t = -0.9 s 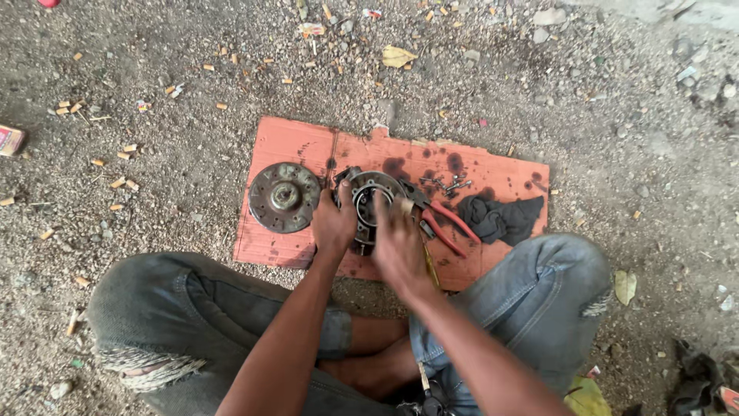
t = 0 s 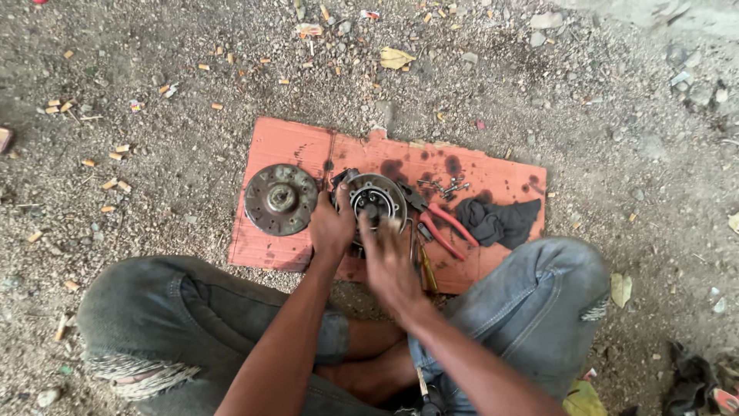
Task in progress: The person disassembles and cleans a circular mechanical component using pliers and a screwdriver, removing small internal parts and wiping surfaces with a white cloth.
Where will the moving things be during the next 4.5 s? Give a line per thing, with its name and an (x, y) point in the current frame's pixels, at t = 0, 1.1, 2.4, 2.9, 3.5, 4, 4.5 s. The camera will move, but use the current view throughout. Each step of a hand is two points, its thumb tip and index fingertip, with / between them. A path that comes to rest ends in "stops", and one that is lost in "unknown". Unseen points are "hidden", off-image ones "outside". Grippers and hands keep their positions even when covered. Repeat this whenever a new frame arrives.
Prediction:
small whitish cloth piece: (371, 215) (403, 197) (394, 223) (388, 225) (397, 204) (397, 197) (384, 216)
right hand: (384, 245)/(371, 206) (397, 230)/(380, 189) (390, 254)/(389, 224) (391, 249)/(389, 215) (392, 230)/(394, 202) (394, 234)/(397, 196) (383, 243)/(388, 209)

